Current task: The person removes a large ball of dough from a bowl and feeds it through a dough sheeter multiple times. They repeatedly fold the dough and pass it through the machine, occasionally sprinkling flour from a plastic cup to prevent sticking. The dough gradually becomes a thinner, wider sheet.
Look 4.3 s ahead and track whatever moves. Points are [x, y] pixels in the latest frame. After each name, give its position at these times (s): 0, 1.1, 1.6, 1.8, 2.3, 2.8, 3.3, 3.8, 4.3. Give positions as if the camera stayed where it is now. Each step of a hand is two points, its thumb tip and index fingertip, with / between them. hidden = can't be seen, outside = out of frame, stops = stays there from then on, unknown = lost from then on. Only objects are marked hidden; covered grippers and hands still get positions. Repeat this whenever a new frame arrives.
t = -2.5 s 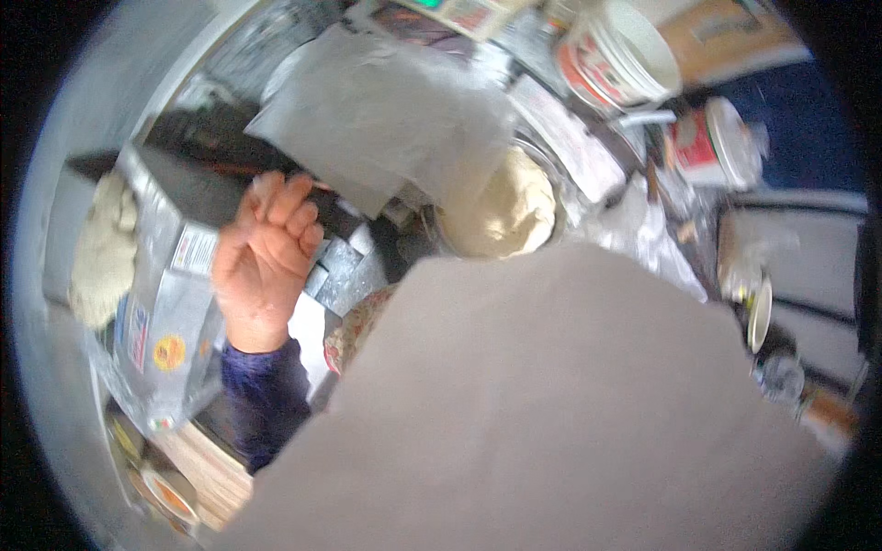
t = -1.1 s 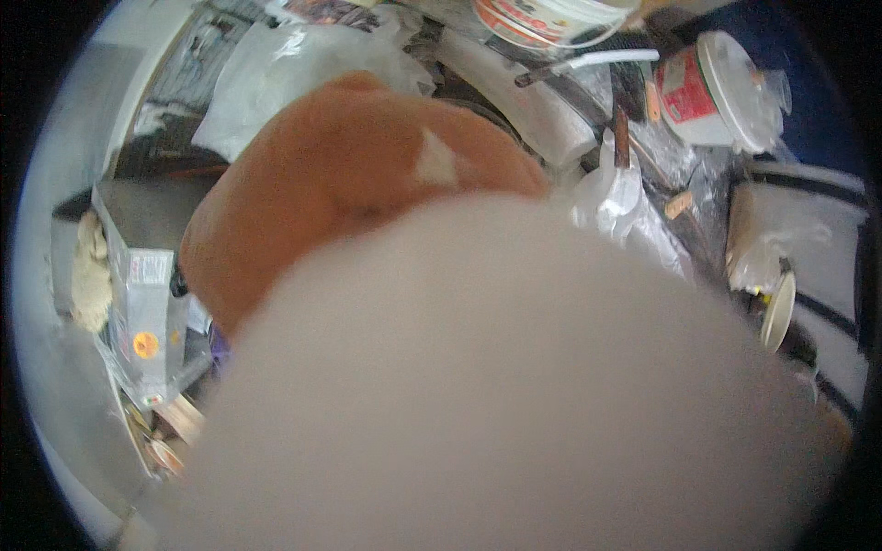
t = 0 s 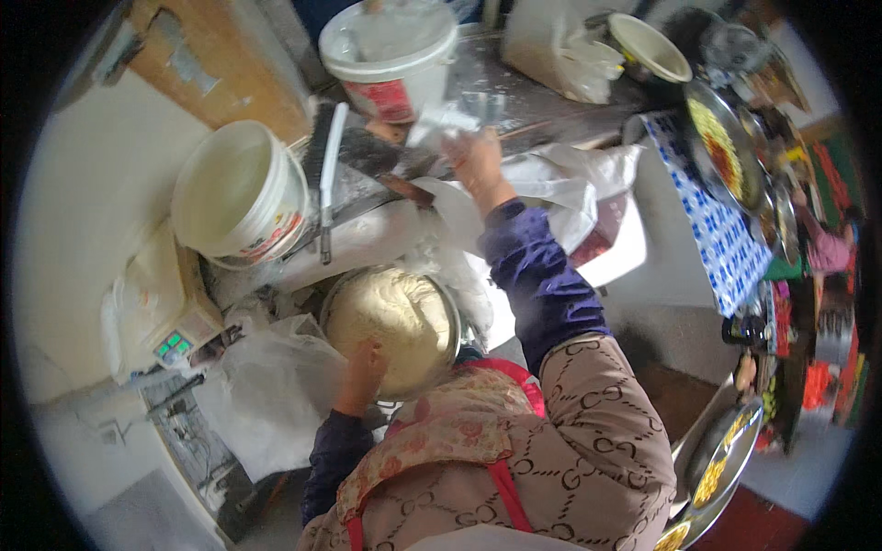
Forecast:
clear plastic cup: hidden [153, 376] [233, 431] [237, 431] stops
white paper napkin: [441, 129] [461, 115] stops
left hand: [383, 357]/[376, 340] [155, 382]/[147, 382] [242, 437]/[239, 437] [249, 435]/[242, 434] [253, 431]/[226, 438] [288, 450]/[259, 450] [338, 496]/[312, 497] [348, 483]/[322, 479] [381, 499]/[358, 498]
right hand: [443, 153]/[444, 146] [433, 325]/[429, 319] [433, 332]/[431, 327] [438, 338]/[434, 332] [454, 345]/[452, 340] [381, 309]/[375, 300] [359, 304]/[363, 299] [416, 357]/[414, 348] [377, 295]/[376, 281]

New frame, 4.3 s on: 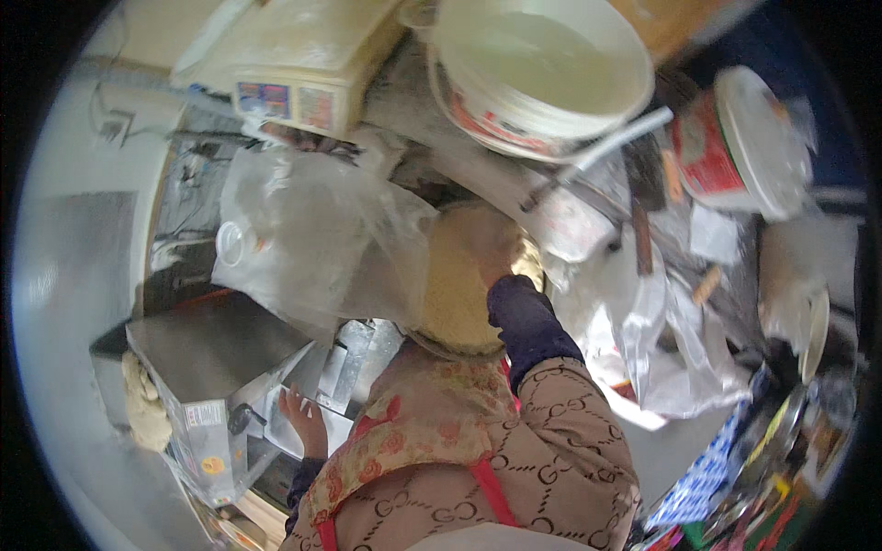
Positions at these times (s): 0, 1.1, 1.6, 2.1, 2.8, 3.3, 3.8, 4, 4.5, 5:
clear plastic cup: [237, 244] [237, 244] [259, 225] [270, 384] [305, 505] [292, 520] [276, 514] [276, 508] [273, 520] [263, 529]
small piece of dough: hidden hidden hidden [443, 323] [194, 451] [138, 422] [155, 447] stops
left hand: [311, 402]/[294, 385] [316, 326]/[295, 310] [307, 217]/[281, 208] [307, 347]/[282, 337] [318, 482]/[307, 483] [296, 506]/[292, 513] [277, 505]/[275, 508] [277, 500]/[276, 502] [282, 521]/[284, 527] [192, 468]/[181, 466]
right hand: [480, 240]/[490, 227] [514, 307]/[512, 289] [509, 313]/[500, 297] [463, 314]/[453, 303] [193, 440]/[180, 428] [144, 420]/[135, 415] [161, 438]/[157, 435] [172, 426]/[154, 424] [185, 412]/[148, 398] [136, 402]/[115, 392]

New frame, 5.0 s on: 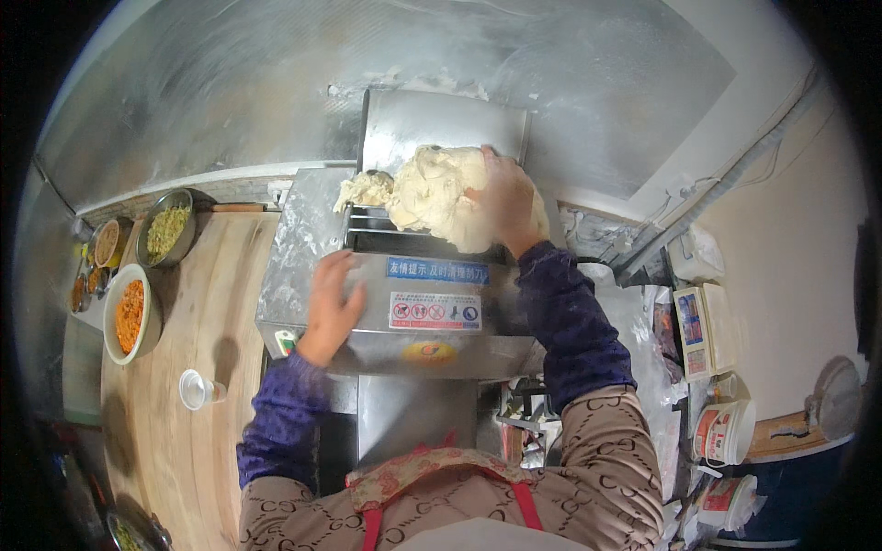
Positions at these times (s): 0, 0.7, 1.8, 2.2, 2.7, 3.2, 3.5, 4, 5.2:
large mass of dough: [462, 198] [463, 195] [455, 205] [442, 214] [444, 209] [448, 214] [435, 213] [427, 216] [435, 219]
left hand: [354, 288]/[350, 264] [397, 241]/[393, 221] [327, 288]/[315, 259] [332, 287]/[320, 259] [336, 288]/[327, 268] [327, 284]/[322, 272] [324, 286]/[320, 274] [319, 287]/[317, 275] [316, 289]/[315, 277]
right hand: [469, 190]/[487, 149] [466, 238]/[483, 189] [432, 214]/[439, 195] [462, 218]/[471, 183] [393, 221]/[407, 174] [451, 220]/[448, 190] [513, 198]/[518, 183] [490, 221]/[482, 215] [518, 189]/[511, 183]

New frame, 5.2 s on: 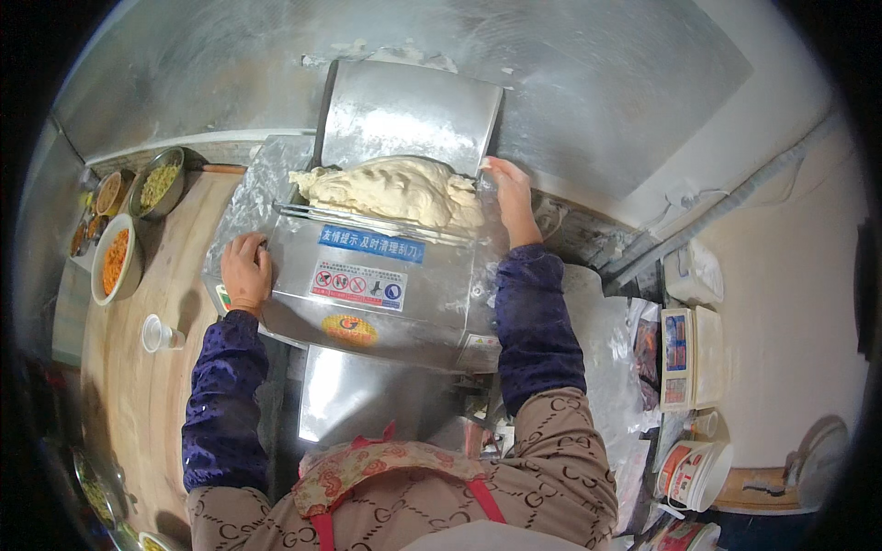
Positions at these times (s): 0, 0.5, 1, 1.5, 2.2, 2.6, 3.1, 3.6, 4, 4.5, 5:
clear plastic cup: [160, 335] [160, 335] [160, 335] [160, 335] [160, 335] [160, 335] [174, 343] [254, 393] [293, 424] [336, 413] [274, 399]
left hand: [260, 250]/[262, 238] [265, 249]/[265, 239] [272, 296]/[256, 265] [233, 373]/[224, 349] [233, 370]/[223, 350] [192, 344]/[168, 340] [200, 344]/[188, 328] [282, 406]/[281, 380] [317, 440]/[324, 408] [350, 428]/[356, 391] [294, 408]/[290, 383]
right hand: [484, 170]/[480, 163] [447, 191]/[448, 188] [409, 241]/[409, 228] [253, 295]/[245, 258] [261, 291]/[249, 254] [246, 313]/[242, 287] [213, 371]/[213, 361] [260, 410]/[258, 404] [303, 432]/[301, 426] [336, 414]/[337, 409] [374, 391]/[371, 387]

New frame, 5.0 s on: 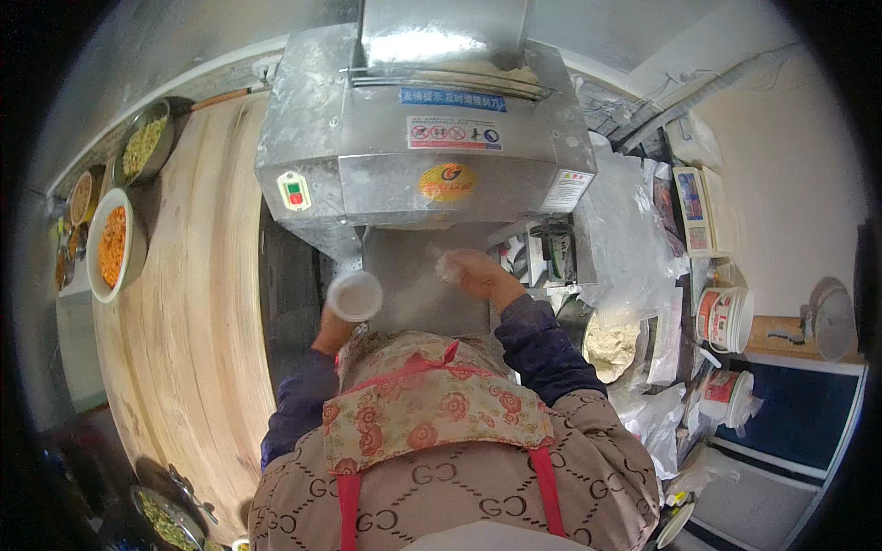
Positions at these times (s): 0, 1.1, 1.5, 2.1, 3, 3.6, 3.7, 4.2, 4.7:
clear plastic cup: [354, 298] [193, 283] stops
large mass of dough: [441, 69] hidden hidden [425, 232] [430, 266] [442, 262] [444, 264] [439, 270] [442, 248]
left hand: [365, 309]/[354, 285] [211, 284]/[192, 291] [391, 271]/[387, 258] [412, 255]/[405, 236] [421, 315]/[414, 305] [410, 328]/[411, 324] [406, 341]/[406, 332] [397, 322]/[394, 315] [402, 298]/[408, 272]
right hand: [446, 265]/[440, 263] [468, 294]/[467, 281] [470, 291]/[470, 276] [482, 295]/[483, 278] [443, 243]/[438, 233] [457, 275]/[459, 250] [457, 279]/[458, 255] [457, 317]/[459, 306] [456, 297]/[458, 271]

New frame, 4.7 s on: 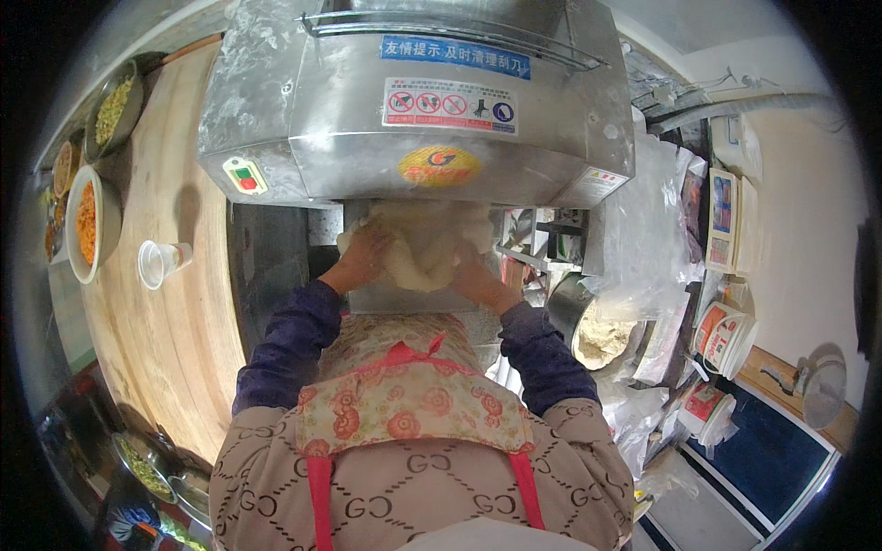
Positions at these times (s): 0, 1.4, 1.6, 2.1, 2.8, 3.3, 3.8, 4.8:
large mass of dough: [422, 249] [427, 240] [432, 243] [438, 249] [415, 245] [414, 235] [426, 261] [410, 287]
left hand: [385, 269]/[394, 241] [384, 242]/[377, 208] [390, 244]/[394, 217] [418, 211]/[408, 193] [397, 272]/[374, 236] [391, 241]/[369, 221] [404, 281]/[388, 263] [374, 273]/[373, 265]
right hand: [445, 272]/[451, 243] [442, 248]/[443, 226] [443, 297]/[442, 285] [440, 312]/[438, 297] [456, 253]/[453, 237] [445, 214]/[451, 196] [464, 290]/[468, 274] [455, 292]/[454, 273]

